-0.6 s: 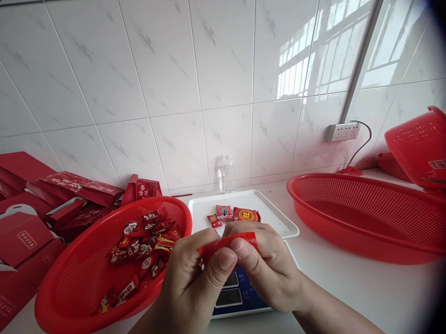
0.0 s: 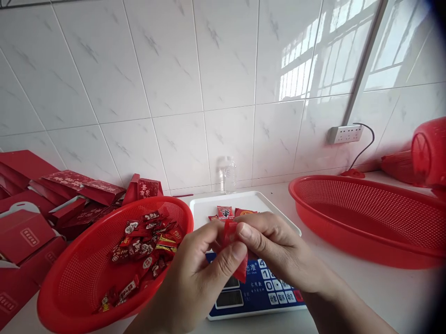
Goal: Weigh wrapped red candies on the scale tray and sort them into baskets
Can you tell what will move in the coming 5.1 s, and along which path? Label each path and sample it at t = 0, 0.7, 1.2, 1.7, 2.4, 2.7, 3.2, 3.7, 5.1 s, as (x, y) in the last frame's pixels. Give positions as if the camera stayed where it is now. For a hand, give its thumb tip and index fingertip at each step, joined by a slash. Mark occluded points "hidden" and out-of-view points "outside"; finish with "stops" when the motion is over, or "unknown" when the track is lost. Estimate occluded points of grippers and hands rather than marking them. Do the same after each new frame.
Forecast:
orange-red candy packet: (234, 247) (226, 222) (228, 226) (239, 225) (234, 225) (243, 234) (221, 237) (217, 224) hidden
left hand: (246, 243)/(242, 259) (223, 221)/(232, 229) (223, 224)/(227, 222) (231, 227)/(226, 216) (229, 230)/(220, 207) (211, 212)/(214, 199) (207, 213)/(209, 201) (210, 219)/(208, 204) (220, 210)/(211, 194)
right hand: (232, 227)/(248, 264) (218, 232)/(235, 244) (223, 228)/(231, 238) (230, 226)/(233, 235) (231, 222)/(232, 238) (239, 235)/(221, 224) (222, 274)/(202, 261) (221, 230)/(228, 244) (233, 212)/(229, 196)

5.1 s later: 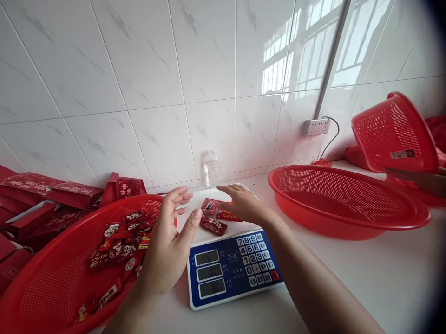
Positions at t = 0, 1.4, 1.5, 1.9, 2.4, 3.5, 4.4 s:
red candy packet with gold emblem: (231, 215) (231, 215) (231, 215) (229, 205) hidden hidden hidden
left hand: (197, 205)/(189, 190) outside/(239, 331) (237, 309)/(246, 321) (236, 319)/(244, 331) (235, 324)/outside (233, 324)/(242, 331) (153, 248)/(157, 226)
right hand: (215, 206)/(212, 190) (229, 191)/(224, 179) (223, 213)/(220, 195) (225, 215)/(220, 204) unknown

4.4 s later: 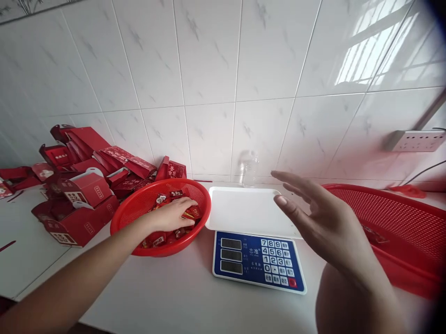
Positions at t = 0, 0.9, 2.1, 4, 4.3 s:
handful of assorted red candies: hidden (183, 219) (251, 211) stops
left hand: (193, 221)/(197, 206) (184, 224)/(184, 218) (239, 188)/(237, 186) (167, 212)/(166, 208) unknown
right hand: (273, 196)/(269, 174) (288, 206)/(278, 190) (295, 198)/(286, 184) (283, 200)/(274, 190) (284, 200)/(275, 190)

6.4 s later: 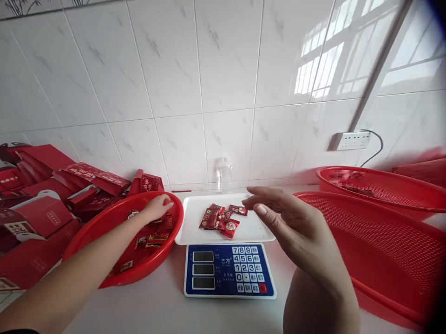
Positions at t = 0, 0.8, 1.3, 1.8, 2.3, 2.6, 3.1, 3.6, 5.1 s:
red candy with yellow lettering: hidden hidden hidden hidden (143, 215) (186, 244) (200, 234) (193, 233) (182, 228)
small red candy with white label: hidden hidden hidden hidden hidden (196, 220) (208, 209) (193, 213) (214, 198)
right hand: (253, 206)/(246, 191) (235, 211)/(231, 200) (233, 214)/(228, 200) (229, 214)/(225, 201) (215, 217)/(210, 207) (200, 234)/(191, 210) (205, 220)/(200, 201) (194, 218)/(201, 226) (214, 199)/(217, 205)

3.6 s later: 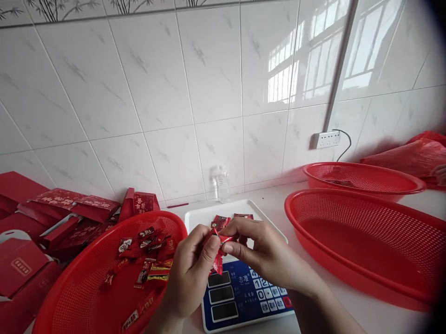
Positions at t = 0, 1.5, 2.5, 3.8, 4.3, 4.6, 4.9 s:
red candy with yellow lettering: (217, 261) (203, 257) (196, 232) (213, 250) (220, 251) (214, 242) (214, 250)
small red candy with white label: (222, 239) (236, 216) (238, 219) stops
left hand: (217, 233)/(217, 253) (198, 223)/(206, 243) (188, 212)/(198, 226) (221, 252)/(212, 239) (198, 245)/(211, 234) (211, 243)/(204, 233) (223, 252)/(212, 234)
right hand: (218, 244)/(222, 250) (230, 215)/(231, 220) (202, 262)/(200, 259) (229, 244)/(231, 252) (234, 241)/(226, 244) (230, 238)/(225, 234) (225, 243)/(233, 261)

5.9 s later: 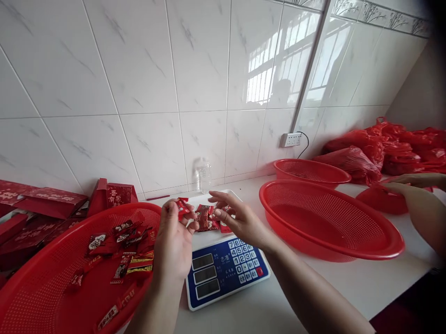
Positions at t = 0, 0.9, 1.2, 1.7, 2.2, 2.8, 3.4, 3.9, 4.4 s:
handful of assorted red candies: (210, 219) (210, 219) (210, 219) (210, 219) (210, 219) (196, 224) (206, 223) (241, 186) (294, 217)
red candy with yellow lettering: (183, 209) (164, 208) (164, 207) (172, 206) (174, 207) (177, 206) (183, 209) (179, 206) (185, 205)
left hand: (177, 198)/(179, 206) (152, 204)/(161, 208) (152, 204)/(163, 207) (160, 206)/(169, 207) (163, 206)/(171, 208) (166, 205)/(173, 206) (174, 207)/(181, 208) (169, 206)/(176, 210) (174, 207)/(181, 210)
right hand: (213, 211)/(205, 193) (212, 207)/(212, 203) (236, 188)/(233, 185) (273, 199)/(272, 194) (209, 208)/(208, 200) (184, 232)/(186, 223) (190, 222)/(191, 216) (235, 189)/(238, 191) (277, 206)/(278, 203)

